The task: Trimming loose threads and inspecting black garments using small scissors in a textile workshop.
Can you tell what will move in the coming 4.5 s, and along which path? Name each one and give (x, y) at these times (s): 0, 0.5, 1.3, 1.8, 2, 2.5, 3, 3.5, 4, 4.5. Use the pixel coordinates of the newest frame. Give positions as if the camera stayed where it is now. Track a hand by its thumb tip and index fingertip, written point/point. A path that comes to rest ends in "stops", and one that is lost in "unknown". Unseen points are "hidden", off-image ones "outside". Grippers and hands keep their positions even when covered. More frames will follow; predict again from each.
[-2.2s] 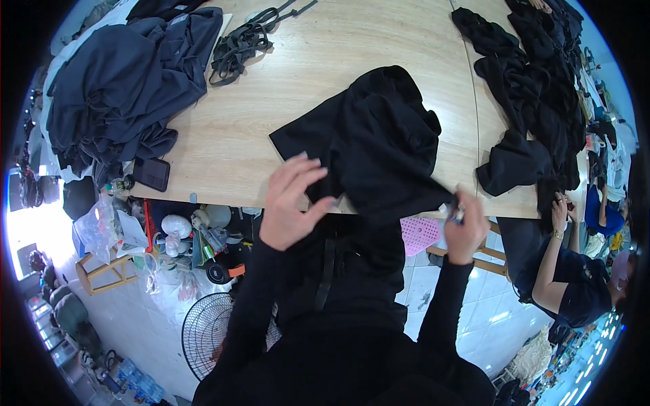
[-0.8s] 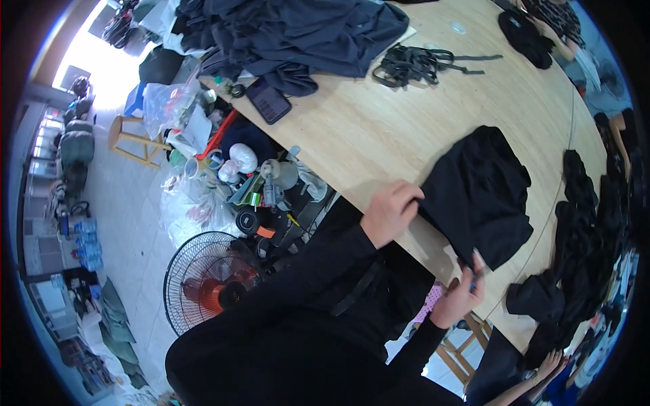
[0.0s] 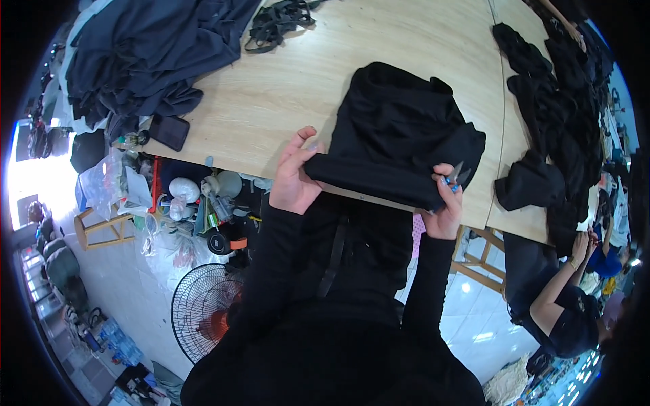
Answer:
black shorts: (398, 137) (405, 131) (409, 133) (414, 134) (415, 132) (415, 133) stops
blue-handled thread snips: (453, 179) (449, 186) (448, 187) (420, 214) (407, 209) (404, 206) (398, 197) (409, 209) (449, 208) (440, 214)
left hand: (313, 149)/(313, 130) (310, 143)/(321, 125) (340, 157)/(364, 136) (378, 177)/(375, 153) (380, 181)/(374, 157) (381, 190)/(372, 165) (380, 192)/(370, 166) (376, 186)/(368, 162) (329, 158)/(328, 149) (388, 181)/(386, 186)
right hand: (443, 177)/(441, 165) (454, 179)/(445, 156) (450, 181)/(438, 153) (424, 204)/(423, 195) (392, 198)/(404, 194) (387, 198)/(401, 197) (388, 194)/(398, 198) (412, 190)/(412, 192) (462, 191)/(453, 188) (427, 197)/(426, 190)

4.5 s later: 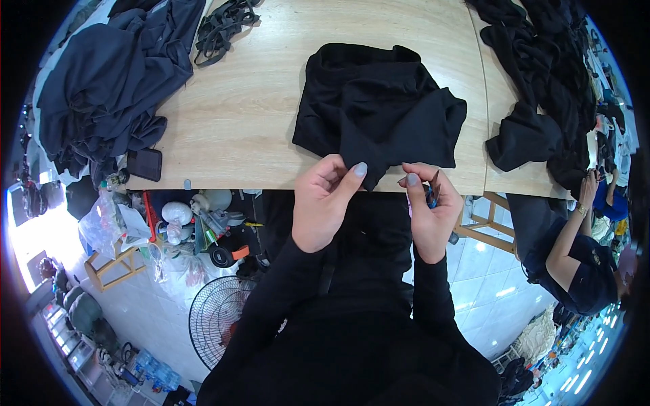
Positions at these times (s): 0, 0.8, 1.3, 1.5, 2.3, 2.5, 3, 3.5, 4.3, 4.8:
black shorts: (378, 112) (371, 119) (371, 121) (368, 120) (364, 118) (364, 116) (361, 124) (359, 126) (336, 134) (334, 51)
blue-handled thread snips: (428, 191) (403, 195) (386, 198) (380, 191) (360, 170) (370, 171) (400, 180) (408, 180) (368, 126) hidden
left hand: (362, 167)/(362, 173) (342, 178)/(342, 158) (349, 189)/(342, 161) (327, 185)/(310, 163) (320, 159)/(306, 144) (324, 168)/(304, 146) (318, 193)/(314, 174) (299, 188)/(293, 164) (308, 190)/(304, 171) (207, 111)/(200, 90)
right hand: (410, 174)/(407, 167) (411, 187)/(413, 175) (368, 193)/(380, 190) (427, 162)/(433, 154) (330, 181)/(335, 168) (340, 181)/(343, 168) (364, 185)/(384, 184) (375, 190)/(389, 171) (338, 123)/(335, 107) (502, 4)/outside

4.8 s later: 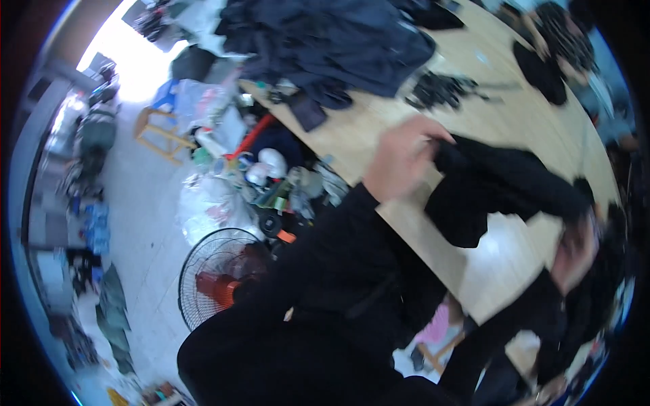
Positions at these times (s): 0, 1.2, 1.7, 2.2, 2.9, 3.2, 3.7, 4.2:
black shorts: (498, 183) (474, 201) (478, 200) (474, 198) (468, 203) (463, 196) (453, 180) (452, 164)
left hand: (428, 149)/(444, 138) (410, 193)/(408, 186) (407, 181)/(401, 178) (411, 188)/(418, 175) (423, 260)/(437, 204) (422, 234)/(422, 229) (462, 271)/(473, 254) (488, 232)/(478, 197)
right hand: (589, 220)/(593, 203) (489, 271)/(491, 267) (487, 275)/(489, 273) (480, 270)/(482, 270) (483, 270)/(482, 271) (482, 270)/(482, 271) (489, 272)/(487, 272) (487, 272)/(486, 271)

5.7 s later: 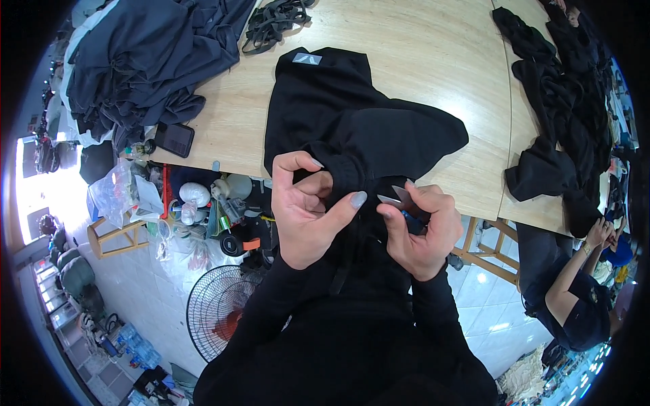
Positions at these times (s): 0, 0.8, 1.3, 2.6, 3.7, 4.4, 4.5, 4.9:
black shorts: (350, 127) (350, 126) (355, 128) (375, 159) (377, 142) (375, 147) (383, 147) (390, 159)
blue-handled thread snips: (404, 206) (431, 189) (404, 196) (485, 202) (476, 202) (455, 190) (455, 192) (479, 200)
left hand: (361, 198)/(314, 161) (380, 197)/(354, 165) (311, 170)/(301, 157) (253, 155)/(278, 169) (237, 159)/(280, 146) (318, 178)/(334, 158) (346, 174)/(369, 147) (380, 177)/(384, 146)
right hand: (374, 208)/(409, 189) (408, 181)/(430, 173) (389, 185)/(403, 176) (487, 197)/(476, 173) (482, 191)/(474, 164) (430, 197)/(433, 169) (429, 202)/(430, 173) (456, 180)/(462, 174)

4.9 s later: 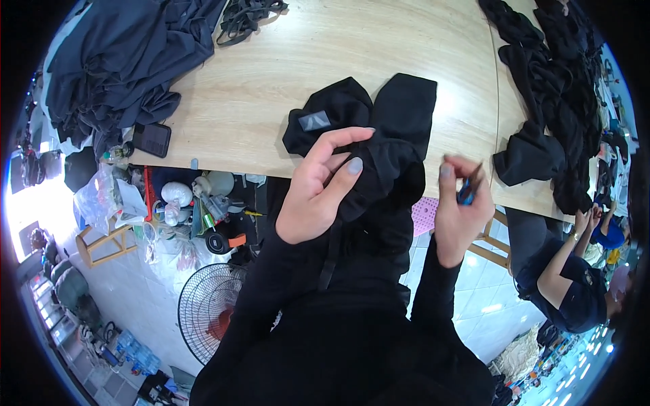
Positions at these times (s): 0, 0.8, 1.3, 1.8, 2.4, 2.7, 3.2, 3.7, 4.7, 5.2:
black shorts: (374, 147) (361, 153) (359, 152) (357, 147) (355, 146) (351, 149) (344, 168) (416, 164) (344, 75) (345, 88)
blue-handled thread snips: (469, 187) (451, 178) (437, 202) (403, 211) (359, 257) (423, 162) (403, 199) (553, 249) (418, 170) (430, 168)
left hand: (363, 167)/(367, 134) (356, 198)/(356, 187) (347, 204)/(337, 128) (350, 211)/(352, 134) (354, 186)/(336, 133) (340, 214)/(328, 141) (329, 194)/(360, 144) (289, 179)/(299, 115) (290, 97)/(289, 90) (310, 128)/(306, 118)
right hand: (444, 166)/(450, 160) (432, 168)/(422, 170) (403, 186)/(405, 172) (370, 210)/(381, 198) (362, 244)/(346, 226) (405, 155)/(396, 155) (371, 225)/(374, 174) (526, 204)/(551, 185) (403, 164)/(410, 153) (412, 162)/(420, 157)

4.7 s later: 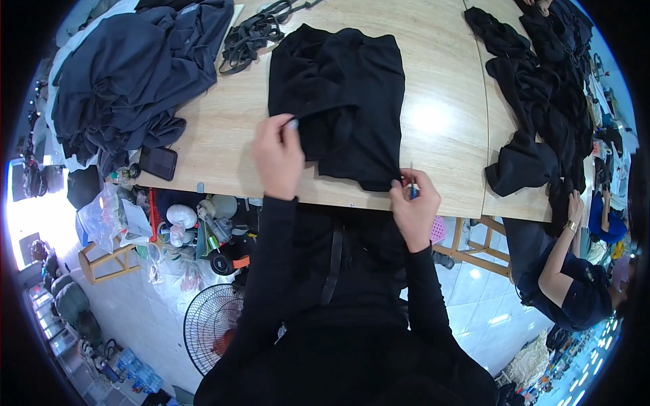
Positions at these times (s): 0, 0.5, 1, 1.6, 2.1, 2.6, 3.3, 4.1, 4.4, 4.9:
black shorts: (340, 101) (342, 115) (335, 115) (330, 116) (325, 116) (323, 123) (370, 147) outside stops
blue-handled thread snips: (412, 189) (424, 186) (395, 166) (447, 174) (452, 168) (456, 170) (464, 175) (461, 170) (432, 175) (324, 140)
left hand: (291, 125)/(289, 118) (310, 153)/(305, 144) (283, 149)/(279, 134) (299, 157)/(286, 133) (360, 101)/(352, 96) (324, 135)/(291, 105) (361, 144)/(349, 101) (281, 185)/(289, 158) (356, 211)/(365, 177) (326, 145)/(324, 133)
right hand: (398, 183)/(405, 173) (407, 182)/(414, 176) (396, 169)/(398, 162) (442, 163)/(447, 151) (447, 156)/(445, 150) (451, 157)/(448, 151) (459, 161)/(456, 153) (457, 157)/(452, 151) (441, 152)/(427, 142) (456, 215)/(458, 214)

